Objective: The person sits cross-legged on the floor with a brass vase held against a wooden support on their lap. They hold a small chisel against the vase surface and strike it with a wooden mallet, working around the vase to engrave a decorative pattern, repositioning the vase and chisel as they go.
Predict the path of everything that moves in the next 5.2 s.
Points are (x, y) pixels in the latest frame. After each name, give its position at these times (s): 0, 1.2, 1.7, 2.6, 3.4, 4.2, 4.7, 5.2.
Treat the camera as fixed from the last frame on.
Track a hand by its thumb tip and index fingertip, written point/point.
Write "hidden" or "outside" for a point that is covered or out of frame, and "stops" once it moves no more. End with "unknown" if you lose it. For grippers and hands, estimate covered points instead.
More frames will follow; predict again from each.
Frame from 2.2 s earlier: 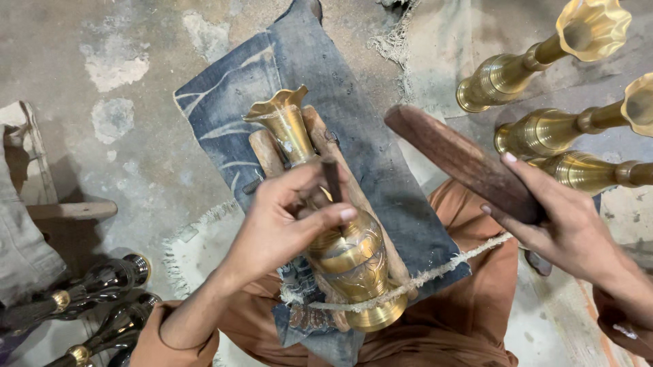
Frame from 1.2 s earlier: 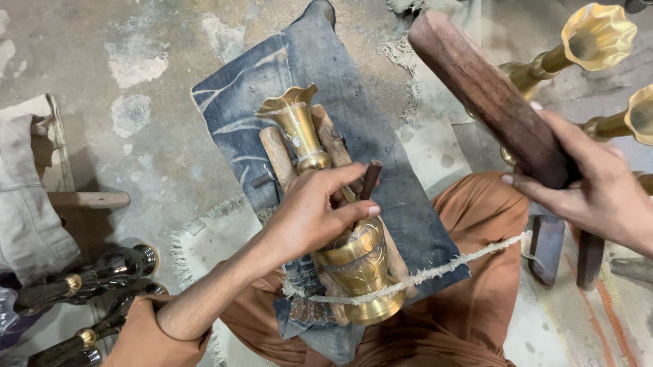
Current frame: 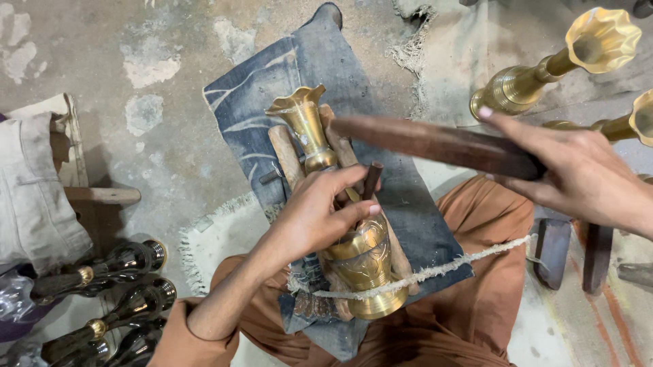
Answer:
dark wooden mallet stick: (439, 145) (419, 139) (361, 144) (386, 132) (538, 210) (513, 235) (552, 242) (574, 239)
small dark chisel: (370, 187) (328, 206) (328, 210) (338, 199) (368, 196) (419, 227) (424, 230) (425, 235)
left hand: (377, 206)/(372, 185) (353, 207)/(340, 213) (355, 210)/(340, 216) (361, 205)/(339, 217) (382, 224)/(375, 186) (406, 251)/(439, 224) (407, 252)/(446, 221) (403, 258)/(444, 232)
right hand: (495, 184)/(483, 112) (521, 125)/(459, 101) (485, 140)/(444, 81) (506, 142)/(451, 90) (511, 283)/(520, 255) (483, 285)/(510, 262) (477, 279)/(526, 251) (483, 277)/(534, 255)

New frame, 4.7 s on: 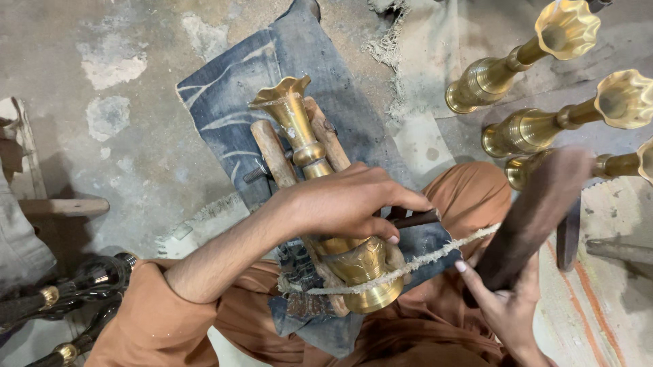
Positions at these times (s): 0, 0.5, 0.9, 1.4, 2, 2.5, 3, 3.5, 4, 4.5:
dark wooden mallet stick: (529, 224) (548, 220) (486, 242) (518, 228) (527, 267) (511, 267) (461, 271) (518, 272) (544, 282) (568, 290)
small dark chisel: (411, 220) (413, 226) (409, 228) (409, 230) (418, 234) (419, 247) (416, 255) (413, 255) (409, 257) (407, 258)
left hand: (396, 243)/(432, 210) (393, 249)/(431, 221) (392, 249)/(428, 223) (389, 253)/(426, 229) (393, 262)/(439, 236) (385, 266)/(442, 251) (384, 271)/(438, 261) (379, 270)/(431, 261) (377, 271)/(433, 264) (375, 272)/(427, 266)
right hand: (462, 265)/(506, 235) (467, 264)/(513, 238) (462, 267)/(509, 236) (463, 265)/(502, 241) (467, 280)/(486, 271) (463, 281)/(494, 268) (441, 289)/(476, 275) (442, 287)/(468, 276) (456, 284)/(474, 281) (458, 283)/(509, 267)

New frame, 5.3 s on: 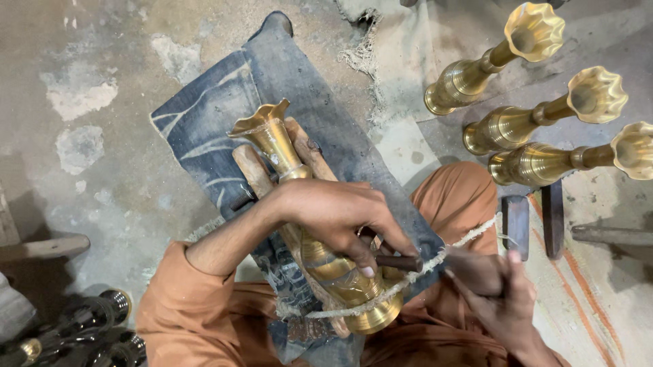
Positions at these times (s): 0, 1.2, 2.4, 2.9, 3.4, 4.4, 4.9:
dark wooden mallet stick: (477, 275) (446, 256) (422, 179) (495, 223) (545, 238) (552, 248) (573, 257)
small dark chisel: (394, 262) (378, 254) (340, 218) (400, 233) (404, 245) (402, 255) (399, 252)
left hand: (369, 280)/(422, 260) (358, 276)/(396, 249) (349, 241)/(356, 203) (389, 263)/(426, 218) (388, 270)/(430, 236) (381, 275)/(419, 250) (381, 273)/(417, 245)
right hand: (461, 278)/(499, 260) (468, 259)/(499, 226) (482, 214)/(463, 146) (473, 274)/(492, 240) (493, 270)/(522, 250) (482, 256)/(522, 236) (490, 256)/(522, 248)

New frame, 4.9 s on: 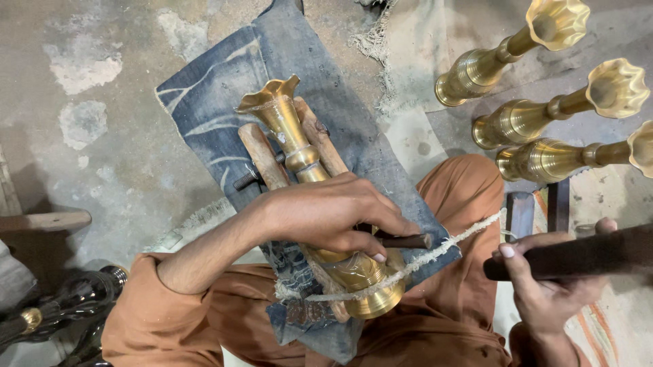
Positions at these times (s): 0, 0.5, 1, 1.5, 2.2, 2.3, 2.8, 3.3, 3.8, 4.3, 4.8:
dark wooden mallet stick: (576, 257) (569, 256) (531, 255) (517, 253) (487, 249) (511, 243) (553, 229) (557, 161) (412, 163) (378, 159) (318, 119)
small dark chisel: (402, 242) (394, 246) (388, 248) (380, 248) (392, 246) (396, 233) (385, 231) (376, 221) (342, 201) (337, 203) (312, 202)
left hand: (382, 262)/(420, 236) (371, 264)/(408, 245) (367, 265)/(406, 243) (364, 266)/(403, 244) (370, 262)/(408, 244) (376, 258)/(415, 230) (369, 254)/(406, 227) (365, 248)/(392, 221) (352, 226)/(356, 196) (348, 221)/(352, 194) (336, 214)/(325, 192)
right hand: (492, 251)/(525, 246) (484, 255)/(545, 223) (483, 252)/(513, 251) (499, 245)/(561, 221) (487, 261)/(527, 242) (494, 255)/(551, 239) (522, 241)/(600, 220) (484, 223)/(517, 183) (482, 189)/(470, 108) (452, 160)/(409, 92) (425, 133)/(344, 90)

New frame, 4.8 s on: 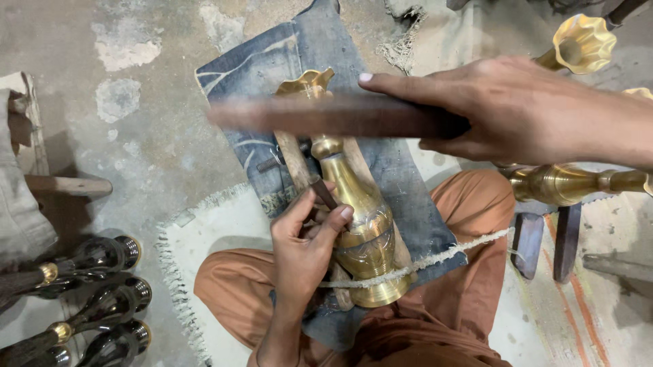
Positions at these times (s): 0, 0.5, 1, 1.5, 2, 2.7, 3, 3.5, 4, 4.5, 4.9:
dark wooden mallet stick: (342, 116) (315, 108) (359, 106) (356, 145) (464, 97) (496, 210) (586, 218) (466, 234) (543, 246) (594, 244) (593, 264)
small dark chisel: (325, 196) (317, 202) (313, 204) (326, 199) (362, 200) (402, 211) (404, 222) (406, 233) (405, 241) (413, 231) (415, 238)
left hand: (347, 210)/(339, 188) (341, 212)/(328, 193) (340, 210)/(319, 188) (348, 212)/(335, 190) (368, 225)/(373, 191) (394, 240)/(416, 205) (395, 248)/(427, 216) (390, 255)/(420, 232) (384, 258)/(421, 239) (397, 255)/(429, 227) (395, 260)/(431, 236)
right hand: (443, 140)/(371, 91) (432, 137)/(353, 91) (447, 113)/(360, 49) (438, 133)/(362, 74) (483, 189)/(478, 110) (493, 251)/(532, 202) (512, 240)/(561, 219) (486, 250)/(512, 226) (489, 253)/(534, 235) (520, 247)/(539, 249) (529, 248)/(605, 237)

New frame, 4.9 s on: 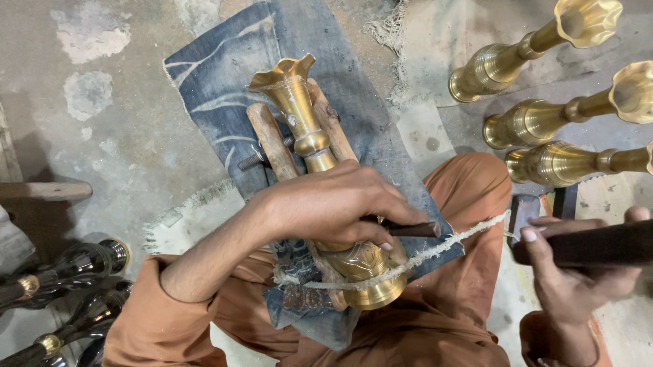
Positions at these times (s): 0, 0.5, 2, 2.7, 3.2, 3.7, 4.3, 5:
dark wooden mallet stick: (592, 247) (590, 247) (576, 241) (476, 206) (484, 210) (536, 137) (505, 144) (452, 150)
small dark chisel: (410, 230) (410, 236) (388, 234) (279, 126) (273, 119) (340, 184) (377, 181) (359, 172)
engraved brass vase with fluted rim: (330, 185) (330, 185) (330, 185) (330, 173) (329, 162) (330, 170) stops
left hand: (391, 253)/(427, 227) (389, 257)/(428, 233) (373, 246)/(408, 223) (308, 140)/(298, 134) (314, 131)/(284, 131) (347, 200)/(346, 168) (376, 205)/(390, 162) (367, 199)/(359, 168)
right hand: (526, 232)/(604, 219) (524, 238)/outside (495, 237)/(572, 206) (464, 264)/(469, 228) (491, 264)/(480, 225) (500, 251)/(507, 214) (528, 233)/(551, 167) (539, 194)/(556, 118)

